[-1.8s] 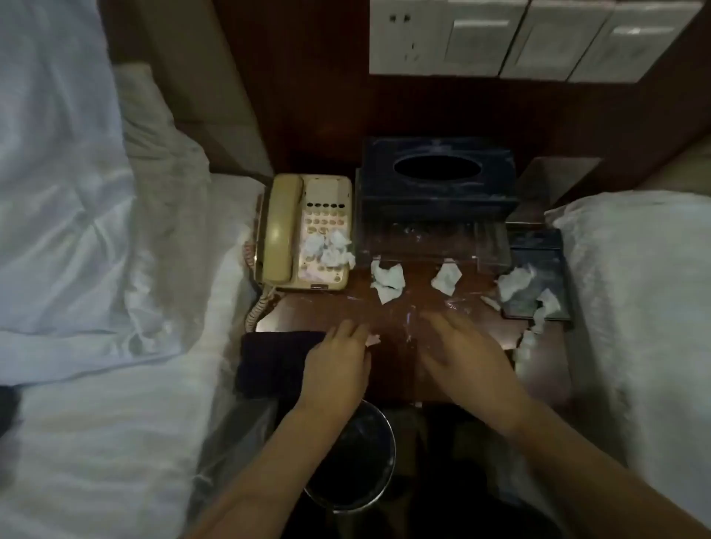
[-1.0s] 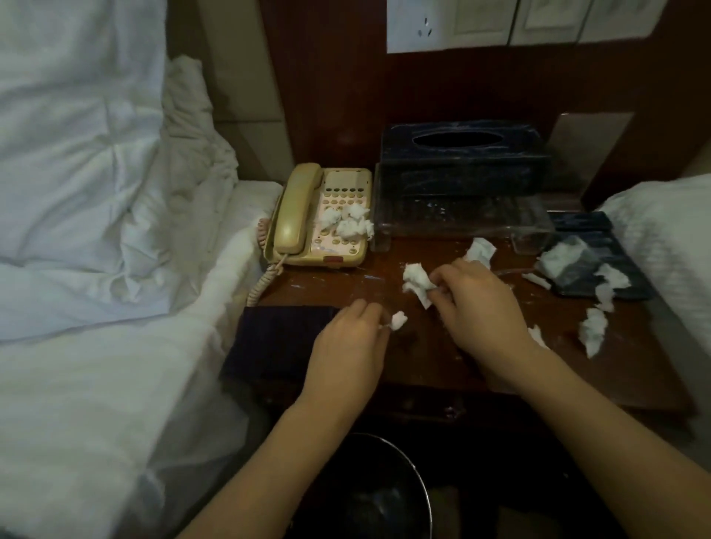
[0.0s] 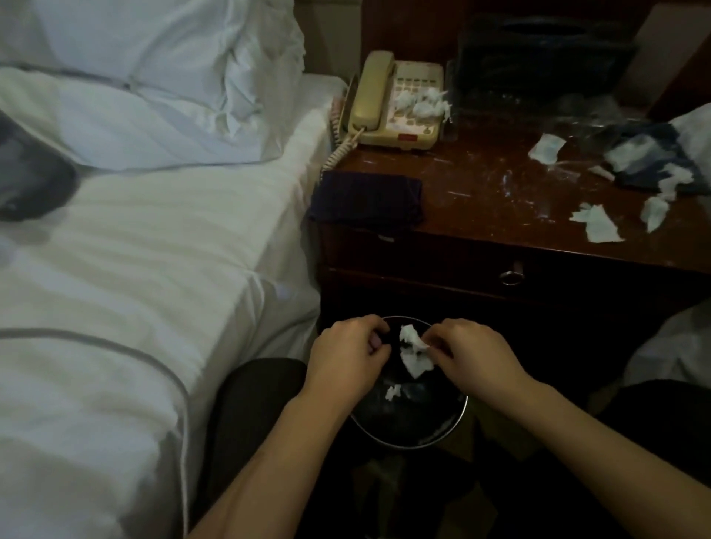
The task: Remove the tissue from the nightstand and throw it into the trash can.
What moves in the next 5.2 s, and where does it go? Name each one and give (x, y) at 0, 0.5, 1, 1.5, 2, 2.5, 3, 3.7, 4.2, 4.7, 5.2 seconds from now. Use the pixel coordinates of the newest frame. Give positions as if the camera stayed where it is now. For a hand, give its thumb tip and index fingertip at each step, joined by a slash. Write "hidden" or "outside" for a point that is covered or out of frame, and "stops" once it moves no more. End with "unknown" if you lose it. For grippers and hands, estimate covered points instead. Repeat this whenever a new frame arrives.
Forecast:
crumpled white tissue: (414, 351) (425, 341) (425, 341) (425, 341) (425, 341) hidden hidden hidden hidden hidden hidden
crumpled white tissue wad: (423, 103) (423, 103) (433, 100) (452, 83) (485, 149) (406, 378) (406, 378) hidden hidden hidden hidden
small white tissue piece: (547, 149) (547, 149) (547, 149) (545, 147) (517, 141) (451, 341) hidden hidden hidden hidden hidden
flat torn white tissue: (598, 223) (598, 223) (598, 223) (598, 223) (598, 223) (598, 223) (598, 223) (604, 230) (586, 182) (538, 217) (391, 383)
elongated white tissue piece: (654, 212) (654, 212) (654, 212) (654, 212) (654, 212) (654, 212) (654, 212) (654, 212) (652, 209) (600, 202) (438, 354)
thin clear plastic wrapper: (563, 171) (563, 171) (563, 171) (563, 171) (563, 171) (563, 171) (563, 171) (563, 171) (585, 164) (559, 195) (411, 368)
left hand: (389, 341)/(390, 322) (471, 181)/(467, 170) (450, 100)/(435, 79) (449, 91)/(447, 85) (485, 166)/(478, 157) (401, 338)/(396, 316) (447, 309)/(437, 294) (605, 212)/(597, 213) (580, 172)/(579, 166) (532, 207)/(530, 204) (391, 332)/(389, 325)
right hand: (424, 342)/(417, 329) (537, 216)/(535, 198) (546, 161)/(543, 154) (546, 146)/(553, 136) (532, 149)/(534, 146) (463, 339)/(464, 341) (481, 324)/(477, 307) (671, 200)/(678, 190) (661, 201)/(661, 201) (614, 191)/(606, 190) (438, 345)/(437, 338)

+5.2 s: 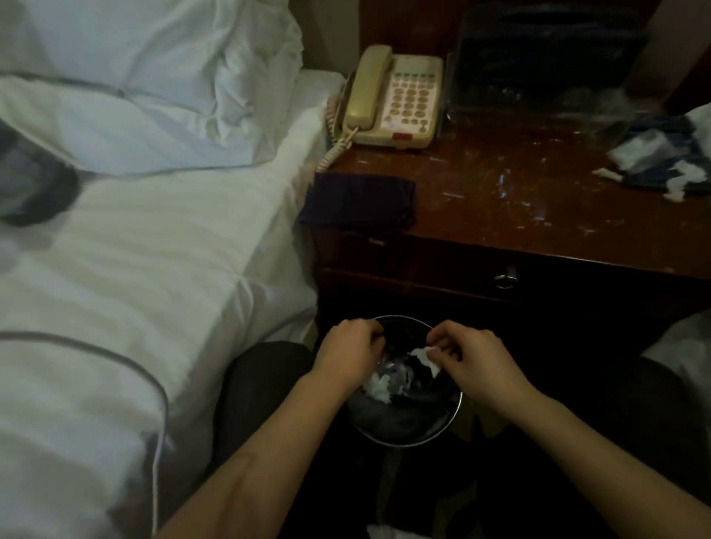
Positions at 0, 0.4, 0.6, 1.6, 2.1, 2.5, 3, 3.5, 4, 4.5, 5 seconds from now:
elongated white tissue piece: (425, 359) (400, 385) hidden hidden hidden hidden hidden hidden hidden hidden hidden
twisted white tissue strip: (683, 179) (683, 179) (683, 179) (683, 179) (668, 187) (666, 197) (687, 212) (472, 304) (409, 361) hidden hidden
clear plastic packet with white tissue: (641, 151) (641, 151) (641, 151) (665, 139) (630, 153) (628, 172) (600, 132) (427, 317) (387, 393) hidden hidden
small rolled paper scrap: (608, 174) (608, 174) (608, 174) (608, 174) (608, 174) (596, 189) hidden hidden hidden hidden hidden
left hand: (381, 335)/(381, 327) (371, 334)/(376, 324) (387, 316)/(393, 307) (676, 142)/(667, 123) (609, 149)/(620, 142) (624, 186)/(616, 172) (565, 154)/(575, 145) (401, 320)/(410, 315) (364, 337)/(381, 327) (458, 195)/(469, 187) (503, 88)/(461, 61)
right hand: (426, 350)/(425, 343) (412, 378)/(407, 350) (432, 345)/(428, 306) (697, 178)/(708, 157) (684, 183)/(686, 190) (684, 186)/(683, 192) (702, 204)/(707, 205) (477, 298)/(477, 296) (410, 354)/(409, 338) (517, 227)/(512, 215) (608, 101)/(636, 98)

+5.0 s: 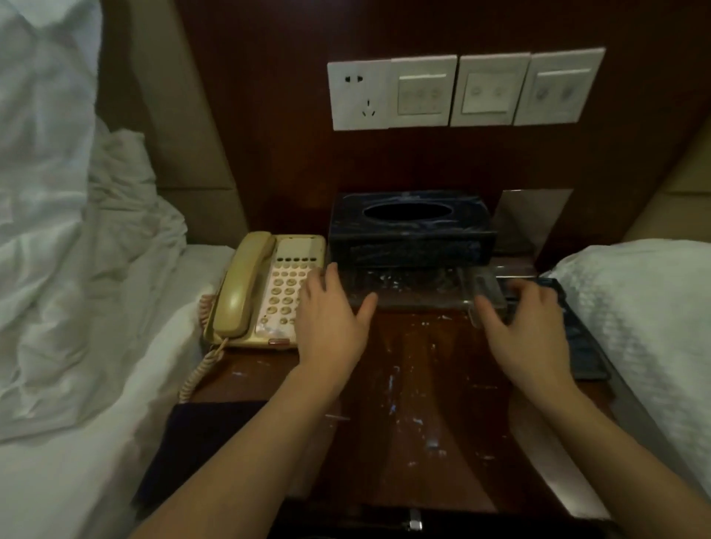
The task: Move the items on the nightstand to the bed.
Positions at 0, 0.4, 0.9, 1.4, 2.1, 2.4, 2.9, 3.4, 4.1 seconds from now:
dark marbled tissue box: (411, 228) (411, 228) (411, 228) (416, 236) (422, 257) (436, 245) outside outside outside
clear acrylic tray: (417, 289) (417, 286) (420, 298) (421, 300) (425, 333) (440, 327) outside outside outside
left hand: (372, 290)/(330, 260) (384, 272)/(336, 268) (369, 300)/(320, 291) (370, 307)/(323, 294) (353, 320)/(322, 314) (360, 324)/(332, 313) (611, 348)/(543, 323) outside outside
right hand: (475, 300)/(502, 287) (457, 276)/(468, 295) (473, 310)/(480, 323) (423, 296)/(428, 302) (430, 331)/(435, 333) (451, 328)/(455, 326) outside outside outside

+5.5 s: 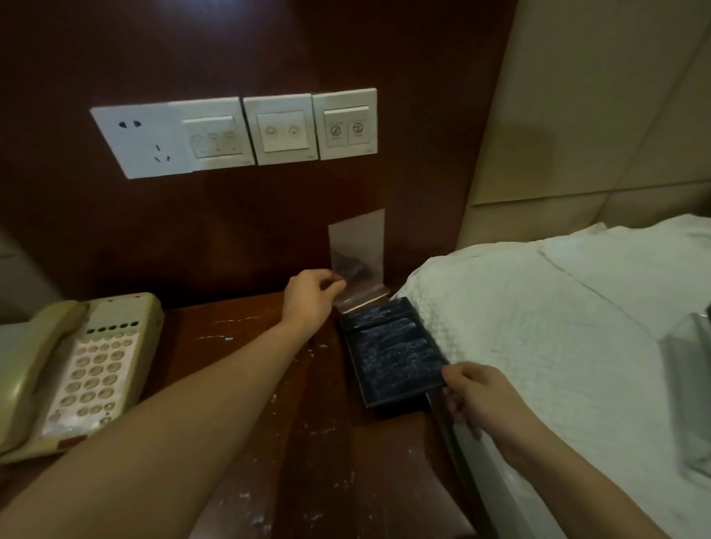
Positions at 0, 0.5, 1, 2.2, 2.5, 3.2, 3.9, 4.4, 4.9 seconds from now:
clear acrylic sign holder: (359, 259) (583, 219) (635, 245) hidden hidden hidden hidden (633, 240) (633, 240)
dark marbled notepad holder: (391, 352) (591, 348) (618, 341) hidden hidden hidden (618, 330) stops
beige corded telephone: (72, 372) (72, 372) (72, 372) (72, 372) (72, 372) (42, 374) (166, 292) (476, 271) (532, 264)
left hand: (342, 279)/(342, 282) (538, 245)/(544, 251) (579, 256)/(588, 259) (22, 437)/(36, 417) (19, 404)/outside (3, 381)/(11, 402) (128, 295)/(151, 316) (460, 267)/(423, 288) (520, 260)/(483, 270)
right hand: (446, 369)/(441, 393) (646, 403)/(625, 412) (644, 397)/(643, 384) (210, 447)/(218, 432) (111, 416)/(139, 395) (105, 366)/(101, 381) (290, 293)/(254, 312) (565, 285)/(530, 293) (599, 301)/(570, 304)

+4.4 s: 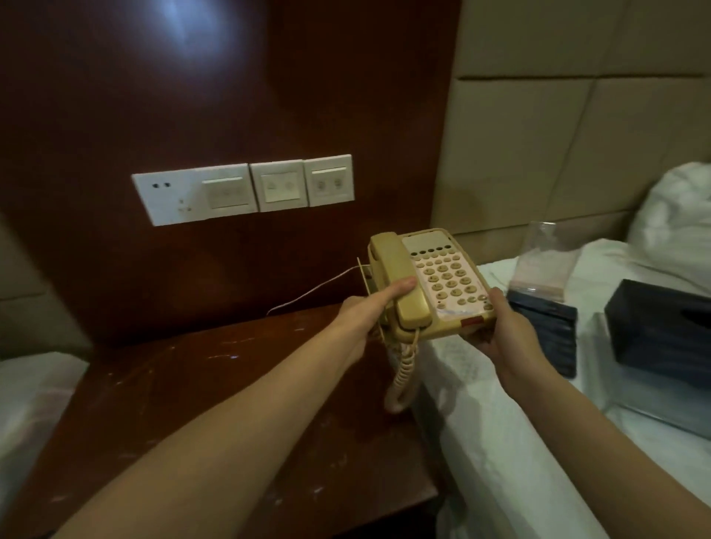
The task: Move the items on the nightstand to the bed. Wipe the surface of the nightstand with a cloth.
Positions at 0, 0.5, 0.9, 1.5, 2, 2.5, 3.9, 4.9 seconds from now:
beige corded telephone: (429, 284) (474, 280) (464, 295) (467, 295) (477, 302) (385, 398) (385, 398) hidden
dark folded cloth: outside outside outside outside outside outside outside (200, 513)
left hand: (418, 282)/(395, 301) (466, 277)/(442, 287) (452, 291)/(433, 309) (460, 287)/(435, 304) (460, 317)/(440, 313) outside/(165, 521) outside/(137, 526) (99, 534)/(102, 501)
right hand: (491, 292)/(470, 299) (526, 306)/(508, 309) (516, 310)/(498, 315) (514, 315)/(507, 316) (501, 353)/(509, 335) (248, 493)/(252, 454) (180, 498)/(187, 494) outside/(160, 474)

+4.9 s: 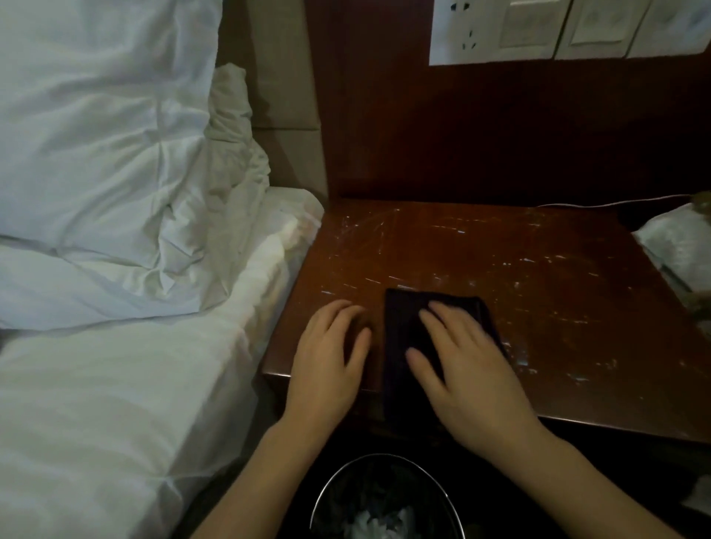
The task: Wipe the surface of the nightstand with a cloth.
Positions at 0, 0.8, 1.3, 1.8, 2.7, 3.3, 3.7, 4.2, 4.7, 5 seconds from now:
dark folded cloth: (439, 350) (360, 324) (417, 337) (349, 329) (424, 321) (370, 242) (356, 239) (476, 238) (403, 239) (493, 239)
left hand: (367, 328)/(364, 306) (287, 297)/(293, 284) (280, 283)/(298, 288) (274, 291)/(294, 289) (302, 257)/(306, 259) (301, 227)/(312, 223) (301, 220)/(309, 215) (323, 227)/(319, 219) (334, 238)/(322, 222) (340, 239)/(324, 221)
right hand: (408, 346)/(420, 300) (287, 325)/(306, 283) (327, 331)/(359, 288) (266, 318)/(293, 275) (357, 291)/(378, 258) (326, 214)/(338, 197) (311, 218)/(318, 200) (426, 208)/(439, 198) (367, 213)/(376, 197) (452, 211)/(467, 199)

